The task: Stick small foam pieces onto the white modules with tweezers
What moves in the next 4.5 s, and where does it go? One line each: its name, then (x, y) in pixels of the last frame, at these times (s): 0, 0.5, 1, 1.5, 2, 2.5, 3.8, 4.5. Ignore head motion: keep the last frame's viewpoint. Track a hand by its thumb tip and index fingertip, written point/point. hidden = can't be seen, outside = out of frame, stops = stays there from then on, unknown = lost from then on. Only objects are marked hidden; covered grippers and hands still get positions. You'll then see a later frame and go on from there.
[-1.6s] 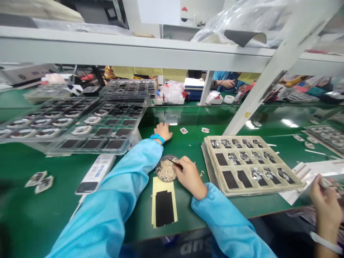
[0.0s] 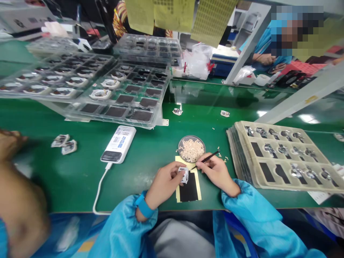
black tweezers: (206, 159) (210, 171) (210, 172) (211, 172) (211, 172) (248, 193) (237, 173) (206, 175)
white plastic module: (183, 175) (183, 174) (183, 174) (184, 174) (184, 174) (183, 176) (187, 183) (186, 176)
small dark circuit board: hidden hidden hidden hidden hidden hidden (215, 175) (188, 177)
left hand: (185, 172)/(186, 168) (186, 169)/(186, 167) (186, 170)/(185, 167) (186, 168)/(186, 165) (184, 168)/(186, 164) (183, 167)/(182, 165) (190, 176)/(190, 175) (182, 168)/(187, 166)
right hand: (197, 164)/(199, 163) (197, 174)/(200, 171) (196, 175)/(199, 172) (198, 175)/(201, 173) (196, 177)/(199, 175) (256, 193)/(241, 199) (225, 170)/(222, 169) (193, 177)/(197, 182)

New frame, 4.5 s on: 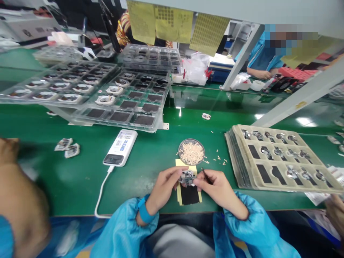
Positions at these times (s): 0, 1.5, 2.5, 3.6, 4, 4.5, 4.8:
black tweezers: (206, 176) (205, 171) (206, 174) (203, 151) (218, 151) (213, 161) (206, 162)
white plastic module: (187, 178) (195, 174) (191, 177) (190, 137) (186, 129) (180, 115) (180, 115)
white plastic module: (206, 116) (206, 116) (206, 116) (206, 116) (197, 116) (195, 153) (185, 178)
left hand: (182, 170)/(187, 169) (193, 178)/(195, 167) (190, 178)/(194, 171) (185, 138)/(188, 133) (194, 119)/(196, 110) (196, 155)/(194, 146) (186, 174)/(185, 171)
right hand: (194, 179)/(197, 184) (192, 175)/(196, 178) (196, 176)/(195, 173) (202, 155)/(199, 152) (212, 149)/(209, 151) (208, 163)/(206, 164) (200, 165)/(200, 164)

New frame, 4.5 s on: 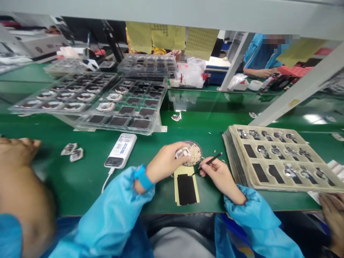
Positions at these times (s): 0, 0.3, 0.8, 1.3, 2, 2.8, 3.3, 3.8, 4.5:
black tweezers: (209, 162) (202, 163) (203, 168) (204, 174) (205, 174) (244, 188) (274, 151) (255, 166) (205, 175)
white plastic module: (183, 153) (177, 177) (177, 173) (177, 174) (177, 172) (182, 177) (179, 173) (181, 182) (185, 175)
small dark circuit board: (263, 151) (263, 151) (263, 151) (263, 151) (263, 151) (263, 151) (265, 150) (244, 162) (187, 177)
left hand: (191, 155)/(190, 148) (182, 175)/(182, 172) (181, 174)/(181, 171) (181, 173)/(181, 170) (181, 171)/(182, 169) (180, 172)/(179, 170) (183, 176)/(180, 164) (186, 175)/(186, 175) (183, 177)/(188, 167)
right hand: (203, 164)/(202, 165) (196, 166)/(196, 165) (198, 170)/(197, 169) (193, 176)/(193, 173) (194, 177)/(195, 175) (243, 187)/(233, 190) (263, 152)/(264, 151) (243, 166)/(250, 166) (192, 178)/(195, 186)

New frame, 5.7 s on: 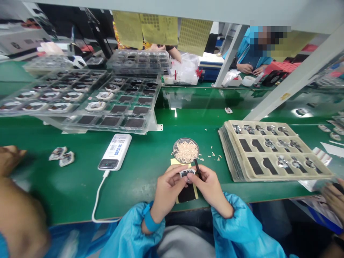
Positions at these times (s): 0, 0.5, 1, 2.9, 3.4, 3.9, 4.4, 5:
black tweezers: (198, 171) (202, 169) (202, 168) (218, 162) (200, 163) (199, 164) (203, 172) (202, 173)
white plastic module: (187, 174) (190, 173) (189, 173) (166, 118) stops
white plastic module: (95, 106) (95, 106) (95, 106) (95, 105) (87, 97) (176, 173) (179, 175) (180, 175)
left hand: (189, 177)/(190, 167) (190, 175)/(192, 172) (187, 176)/(190, 168) (95, 110)/(91, 101) (92, 99)/(81, 91) (181, 173)/(179, 165) (181, 172)/(180, 170) (181, 172)/(180, 170)
right hand: (187, 177)/(189, 172) (189, 175)/(193, 176) (191, 174)/(193, 164) (214, 163)/(211, 163) (194, 167)/(194, 163) (195, 167)/(195, 165) (197, 175)/(196, 172) (194, 175)/(192, 172)

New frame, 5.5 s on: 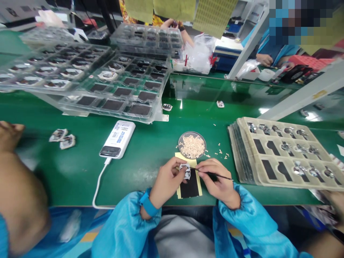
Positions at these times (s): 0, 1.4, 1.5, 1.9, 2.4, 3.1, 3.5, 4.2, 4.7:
black tweezers: (213, 173) (212, 175) (213, 175) (213, 180) (213, 182) (213, 179) (214, 175) (214, 174) outside
left hand: (188, 168)/(186, 165) (187, 169)/(188, 165) (187, 169)/(187, 165) (188, 169)/(187, 166) (187, 169)/(187, 165) (187, 169)/(187, 165) (187, 167)/(188, 163) (185, 165)/(187, 162) (190, 172)/(183, 155)
right hand: (201, 174)/(200, 172) (201, 176)/(199, 173) (201, 175)/(199, 172) (200, 178)/(198, 176) (200, 179)/(197, 177) (200, 177)/(198, 176) (203, 176)/(202, 173) (203, 177)/(204, 177) (320, 166)/(301, 163)

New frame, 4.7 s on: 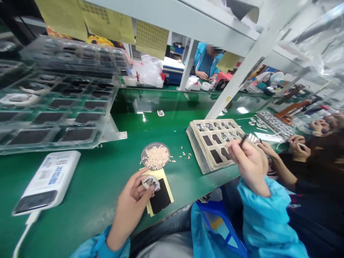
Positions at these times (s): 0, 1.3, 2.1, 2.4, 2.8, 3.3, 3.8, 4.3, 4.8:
black tweezers: (242, 141) (170, 180) (172, 175) (173, 174) (166, 178) (167, 172) (167, 181) (165, 153) (175, 148)
white plastic module: (151, 184) (151, 189) (155, 187) (157, 187) (156, 186) (153, 184) (151, 182) (149, 119) (145, 120)
small dark circuit board: (253, 139) (153, 190) (156, 188) (157, 187) (156, 187) (154, 187) hidden hidden hidden
left hand: (154, 185)/(147, 170) (141, 186)/(151, 179) (155, 193)/(158, 177) (158, 192)/(157, 178) (156, 189)/(158, 178) (153, 188)/(156, 176) (150, 186)/(156, 173) (155, 121)/(151, 117) (146, 125)/(140, 121)
right hand: (231, 146)/(224, 146) (156, 191)/(161, 194) (161, 184)/(168, 190) (159, 188)/(164, 182) (154, 189)/(156, 186) (157, 181)/(157, 175) (161, 184)/(153, 183) (164, 155)/(162, 154) (170, 151)/(167, 159)

